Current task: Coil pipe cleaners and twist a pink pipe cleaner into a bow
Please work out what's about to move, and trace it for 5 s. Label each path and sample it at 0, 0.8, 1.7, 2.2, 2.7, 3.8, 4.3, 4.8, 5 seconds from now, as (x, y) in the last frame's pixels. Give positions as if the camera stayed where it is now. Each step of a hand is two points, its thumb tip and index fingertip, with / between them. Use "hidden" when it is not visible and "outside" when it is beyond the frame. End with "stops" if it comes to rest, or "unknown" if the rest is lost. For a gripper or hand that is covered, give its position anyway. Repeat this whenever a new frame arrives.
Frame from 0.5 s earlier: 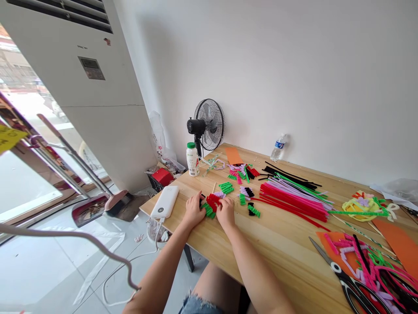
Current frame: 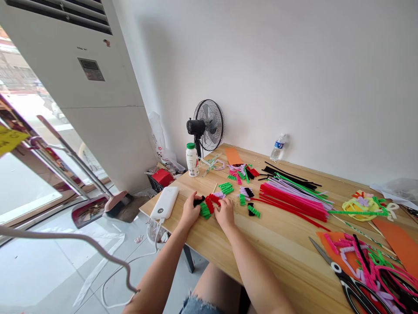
green coiled pipe cleaners: (205, 210) (205, 210) hidden hidden hidden (202, 206) (201, 205) stops
left hand: (198, 206)/(198, 192) (196, 202)/(200, 196) (213, 215)/(218, 206) (213, 216)/(217, 206) (212, 215)/(216, 206) (202, 208)/(202, 197) (199, 207)/(202, 199) (196, 207)/(196, 195) (198, 207)/(199, 197)
right hand: (216, 206)/(216, 203) (215, 206)/(215, 204) (220, 206)/(215, 205) (222, 204)/(218, 203) (252, 211)/(253, 206) (214, 209)/(212, 207) (220, 209)/(214, 207) (222, 204)/(216, 202) (218, 208)/(212, 209)

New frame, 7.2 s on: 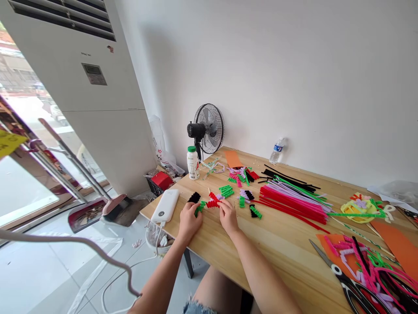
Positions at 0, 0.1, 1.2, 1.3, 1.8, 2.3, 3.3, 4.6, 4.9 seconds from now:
green coiled pipe cleaners: (200, 208) (202, 208) (200, 215) (201, 215) (202, 215) (211, 215) (217, 214) (254, 212) (256, 212)
left hand: (199, 211)/(201, 205) (201, 213)/(202, 206) (204, 219)/(203, 202) (202, 222)/(204, 200) (203, 222)/(205, 199) (202, 220)/(209, 200) (204, 210)/(206, 201) (245, 219)/(250, 211) (237, 210)/(241, 207)
right hand: (222, 207)/(215, 202) (221, 208)/(214, 202) (206, 219)/(199, 215) (206, 220)/(201, 218) (206, 222)/(199, 219) (215, 215)/(207, 210) (221, 215)/(214, 211) (260, 214)/(257, 210) (263, 212)/(261, 208)

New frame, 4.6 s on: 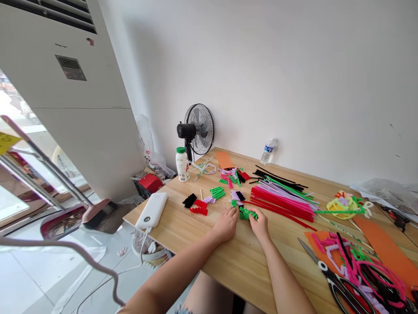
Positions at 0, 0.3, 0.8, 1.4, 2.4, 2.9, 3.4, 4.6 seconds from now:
left hand: (236, 220)/(241, 212) (228, 211)/(232, 208) (209, 203)/(212, 200) (218, 202)/(221, 198) (235, 221)/(242, 216) (234, 220)/(242, 216) (236, 221)/(239, 209) (230, 217)/(237, 215)
right hand: (251, 214)/(248, 210) (254, 212)/(252, 208) (255, 209)/(255, 207) (253, 212)/(248, 206) (254, 216)/(247, 210) (253, 217)/(246, 205) (252, 213)/(248, 204) (246, 200)/(242, 197)

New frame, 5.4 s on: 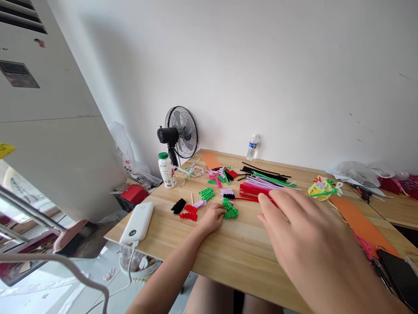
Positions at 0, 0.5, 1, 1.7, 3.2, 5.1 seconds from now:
black coiled pipe cleaners: (178, 206) (178, 206) (178, 206) (178, 206) (185, 192) (185, 192)

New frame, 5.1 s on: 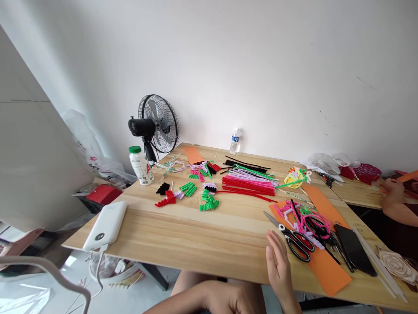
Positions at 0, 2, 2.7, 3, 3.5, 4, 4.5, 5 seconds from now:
pink pipe cleaner: hidden hidden hidden (244, 177) (248, 176) (238, 195) (242, 202) (242, 200)
left hand: outside/(264, 300) (226, 192)/(242, 193) (247, 227)/(252, 222) (243, 222)/(249, 217) (244, 223)/(250, 219) (223, 190)/(226, 180) (237, 204)/(238, 210) (234, 200)/(233, 205)
right hand: (269, 249)/(266, 234) (237, 200)/(232, 195) (251, 182)/(251, 182) (254, 177)/(252, 176) (263, 172)/(259, 172) (244, 199)/(242, 201) (245, 201)/(243, 206) (244, 206)/(243, 208)

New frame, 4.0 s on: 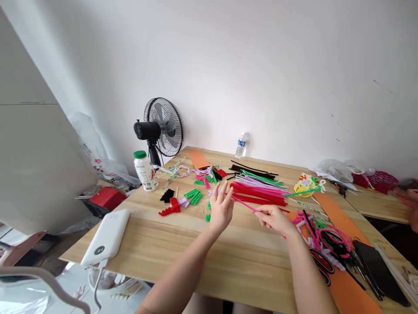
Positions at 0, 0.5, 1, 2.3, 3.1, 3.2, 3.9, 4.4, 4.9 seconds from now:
pink pipe cleaner: (249, 207) (253, 215) (253, 213) (249, 223) (254, 226) (254, 226) (252, 226) stops
left hand: (232, 201)/(236, 190) (248, 218)/(248, 224) (245, 214)/(243, 218) (250, 218)/(249, 220) (253, 224)/(251, 223) (254, 224)/(250, 226) (250, 224)/(247, 224) stops
right hand: (255, 211)/(252, 213) (257, 214)/(254, 220) (256, 219)/(254, 222) (249, 221)/(248, 225) (253, 224)/(252, 229) (252, 224)/(252, 231) (257, 229)/(256, 230) (261, 221)/(261, 223) (258, 217)/(259, 219)

